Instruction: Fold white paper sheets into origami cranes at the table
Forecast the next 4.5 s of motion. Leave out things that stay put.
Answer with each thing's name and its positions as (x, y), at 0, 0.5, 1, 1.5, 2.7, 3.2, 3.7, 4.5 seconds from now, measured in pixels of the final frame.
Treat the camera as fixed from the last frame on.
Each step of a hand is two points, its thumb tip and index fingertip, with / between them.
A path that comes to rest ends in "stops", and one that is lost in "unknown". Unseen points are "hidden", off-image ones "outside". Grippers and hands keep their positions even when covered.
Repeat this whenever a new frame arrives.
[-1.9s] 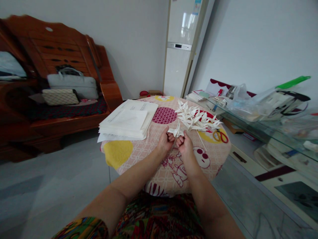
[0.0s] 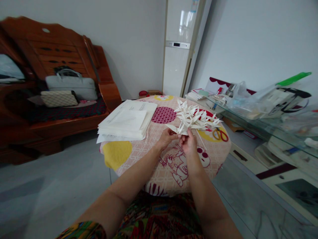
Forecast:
white origami crane: (180, 130) (173, 127) (176, 128) stops
left hand: (183, 137)/(181, 132) (177, 131)/(170, 128) (178, 134)/(174, 124) (182, 135)/(178, 129) (182, 134)/(178, 129) (183, 135)/(179, 129) (183, 135)/(180, 129) (180, 134)/(176, 126)
right hand: (189, 127)/(185, 135) (195, 127)/(191, 133) (187, 129)/(187, 123) (186, 128)/(184, 125) (185, 125)/(183, 124) (184, 125)/(183, 125) (185, 126)/(183, 125) (192, 125)/(190, 130)

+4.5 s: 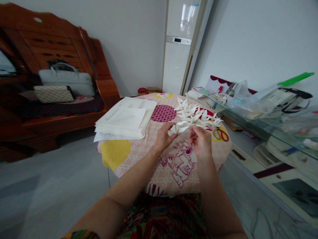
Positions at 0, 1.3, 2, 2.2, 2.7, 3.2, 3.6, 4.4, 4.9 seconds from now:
white origami crane: (178, 128) (179, 128) (179, 128) (179, 129) (179, 129) (179, 130) (179, 129) (175, 127) (174, 123)
left hand: (180, 133)/(177, 126) (179, 132)/(176, 125) (181, 133)/(177, 126) (182, 134)/(177, 127) (183, 135)/(178, 128) (183, 135)/(178, 128) (183, 133)/(177, 127) (178, 130)/(173, 124) (173, 130)/(168, 124)
right hand: (194, 124)/(191, 130) (189, 128)/(190, 131) (188, 128)/(190, 130) (188, 128)/(188, 125) (188, 128)/(187, 125) (188, 127)/(187, 126) (192, 126)/(189, 124) (188, 129)/(187, 131) (177, 133)/(175, 132)

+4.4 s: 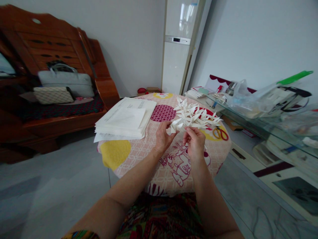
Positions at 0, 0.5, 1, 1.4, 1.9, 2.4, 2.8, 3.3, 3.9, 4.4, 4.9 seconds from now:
white origami crane: (175, 127) (173, 123) (173, 125) (176, 128) (209, 127) (211, 128) (201, 128) (196, 129) stops
left hand: (178, 130)/(172, 124) (173, 129)/(168, 124) (178, 129)/(173, 127) (182, 132)/(177, 127) (180, 136)/(178, 129) (179, 135)/(178, 130) (201, 131)/(197, 135) (194, 128)/(192, 136) (197, 130)/(191, 135) (197, 131)/(192, 135) (190, 126)/(189, 133)
right hand: (187, 129)/(186, 130) (176, 132)/(174, 132) (180, 129)/(179, 131) (182, 130)/(182, 133) (211, 130)/(212, 133) (211, 131)/(215, 133) (204, 132)/(205, 134) (201, 129)/(200, 135) (197, 128)/(199, 135) stops

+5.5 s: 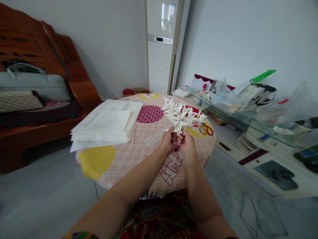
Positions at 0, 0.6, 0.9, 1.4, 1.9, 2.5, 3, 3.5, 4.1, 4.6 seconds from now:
left hand: (175, 126)/(174, 134) (176, 126)/(174, 132) (175, 125)/(173, 133) (174, 127)/(170, 134) (172, 124)/(169, 134) (166, 122)/(166, 134) (165, 123)/(166, 134) unknown
right hand: (180, 127)/(182, 133) (181, 128)/(183, 133) (182, 126)/(183, 133) (181, 127)/(183, 135) (183, 128)/(183, 137) (183, 128)/(184, 138) (182, 130)/(183, 138) (182, 132)/(183, 138) (182, 132)/(184, 137) (190, 126)/(191, 134)

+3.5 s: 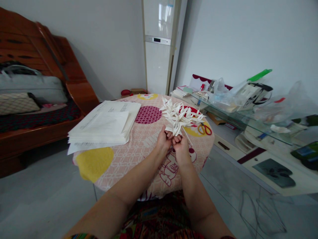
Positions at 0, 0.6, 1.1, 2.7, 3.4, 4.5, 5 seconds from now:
white origami crane: (174, 130) (176, 129) (181, 129) (197, 124) (197, 127) (193, 126) (193, 126)
right hand: (180, 132)/(182, 138) (180, 132)/(182, 137) (188, 126)/(189, 134) (200, 127)/(198, 126) (199, 131)/(198, 129) (155, 135)/(155, 137) (155, 136)/(155, 138)

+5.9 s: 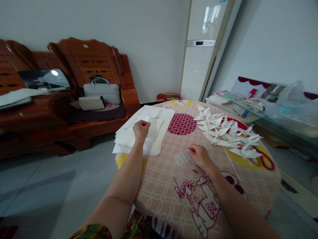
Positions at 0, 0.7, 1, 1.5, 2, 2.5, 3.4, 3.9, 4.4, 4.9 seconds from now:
square white paper sheet: (148, 131) (181, 141) (184, 143) (189, 147) (191, 153) (196, 149) (202, 145) (193, 162) (195, 160) (195, 158)
left hand: (149, 124)/(148, 126) (180, 153)/(179, 155) (175, 154)/(182, 152) (175, 148)/(183, 145) (173, 140)/(178, 137) (179, 140)/(176, 140) (179, 140)/(183, 139) (182, 166)/(194, 162) unknown
right hand: (188, 150)/(187, 152) (197, 148)/(193, 142) (203, 151)/(199, 150) (212, 154)/(209, 152) (210, 150)/(208, 143) (215, 147)/(216, 139) (225, 148)/(222, 146) (215, 175)/(205, 167) (216, 175)/(210, 174) (211, 164)/(206, 154)

